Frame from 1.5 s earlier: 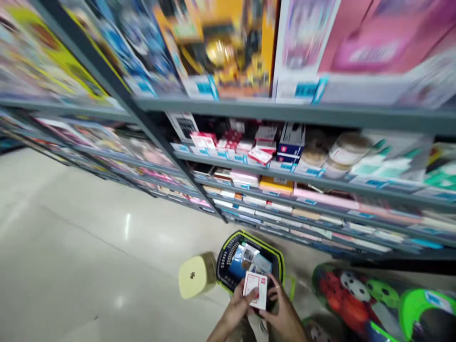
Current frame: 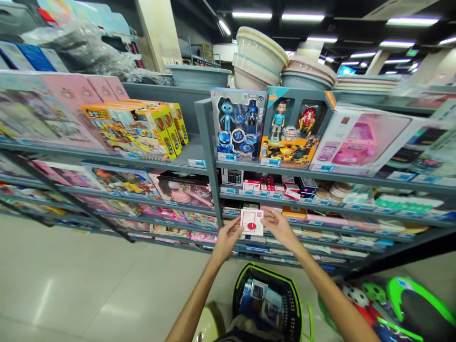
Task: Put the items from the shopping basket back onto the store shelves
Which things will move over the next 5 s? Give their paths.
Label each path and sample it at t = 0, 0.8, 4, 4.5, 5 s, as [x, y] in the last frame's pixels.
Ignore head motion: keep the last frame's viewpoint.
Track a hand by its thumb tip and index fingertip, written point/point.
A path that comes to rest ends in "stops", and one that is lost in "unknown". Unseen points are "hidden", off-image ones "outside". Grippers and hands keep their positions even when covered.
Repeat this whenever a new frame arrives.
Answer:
small white and red box: [252, 222] [251, 181] hidden [252, 183] [252, 183]
small round clear tub with white label: hidden hidden [257, 297] [290, 308] [296, 319]
left hand: [243, 226]/[242, 216] [244, 184]/[245, 178] outside [299, 325]/[283, 290] [300, 341]/[286, 298]
right hand: [261, 220]/[261, 209] [258, 183]/[257, 176] [257, 302]/[259, 291] [297, 301]/[286, 296] outside/[305, 302]

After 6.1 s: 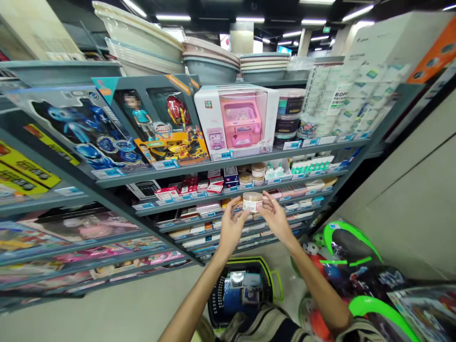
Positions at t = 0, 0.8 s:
small round clear tub with white label: [252, 202] [247, 172]
left hand: [249, 209]/[242, 199] [247, 177]/[241, 171]
right hand: [257, 208]/[261, 193] [251, 181]/[252, 172]

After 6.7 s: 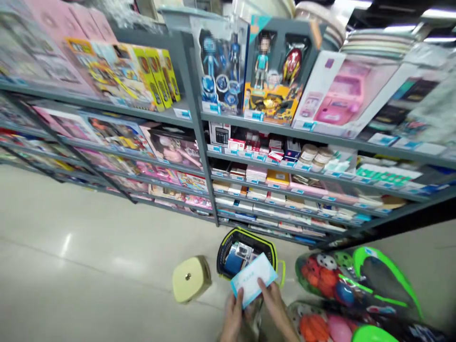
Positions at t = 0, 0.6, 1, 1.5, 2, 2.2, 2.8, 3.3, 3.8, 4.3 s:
white and light blue receipt pad: [254, 279] [259, 262] [258, 273] [264, 269] [273, 256] [286, 254] [289, 248] [326, 274] [378, 246] [373, 221]
left hand: [243, 283]/[247, 294] [235, 272]/[236, 264] [226, 296]/[229, 280] [226, 300]/[230, 275] [238, 275]/[245, 269] [257, 271]/[258, 264] [262, 264]/[261, 257] [299, 270]/[298, 267] [377, 253]/[361, 246] [373, 228]/[364, 224]
right hand: [260, 275]/[259, 278] [289, 265]/[280, 260] [294, 281]/[281, 276] [302, 287]/[288, 277] [317, 280]/[298, 268] [329, 282]/[310, 270] [332, 273]/[314, 264] [368, 282]/[353, 281] [394, 254]/[385, 251] [380, 227]/[374, 222]

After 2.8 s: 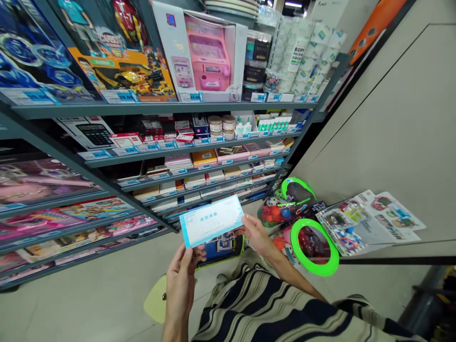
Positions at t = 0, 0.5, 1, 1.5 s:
white and light blue receipt pad: [212, 220] [244, 220] [282, 180] [284, 164]
left hand: [191, 248]/[194, 242] [224, 231]/[228, 228] [281, 186]/[275, 186] [284, 169]/[280, 169]
right hand: [243, 218]/[233, 220] [266, 208]/[262, 213] [289, 181]/[286, 181] [288, 167]/[285, 165]

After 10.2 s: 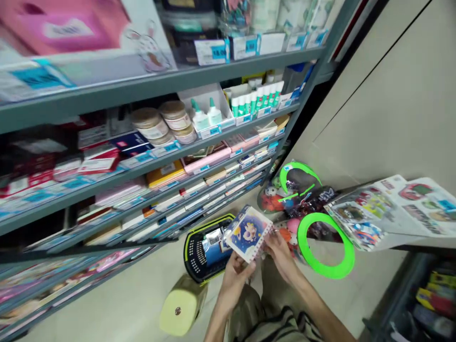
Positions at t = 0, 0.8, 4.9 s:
spiral notebook with cartoon astronaut cover: [248, 234] [252, 163] hidden
spiral notebook with cartoon astronaut cover: hidden [255, 200] [229, 240]
left hand: [252, 259]/[247, 248] [253, 172]/[249, 172] [227, 239]/[226, 242]
right hand: [265, 235]/[265, 226] [261, 167]/[259, 162] [239, 231]/[237, 229]

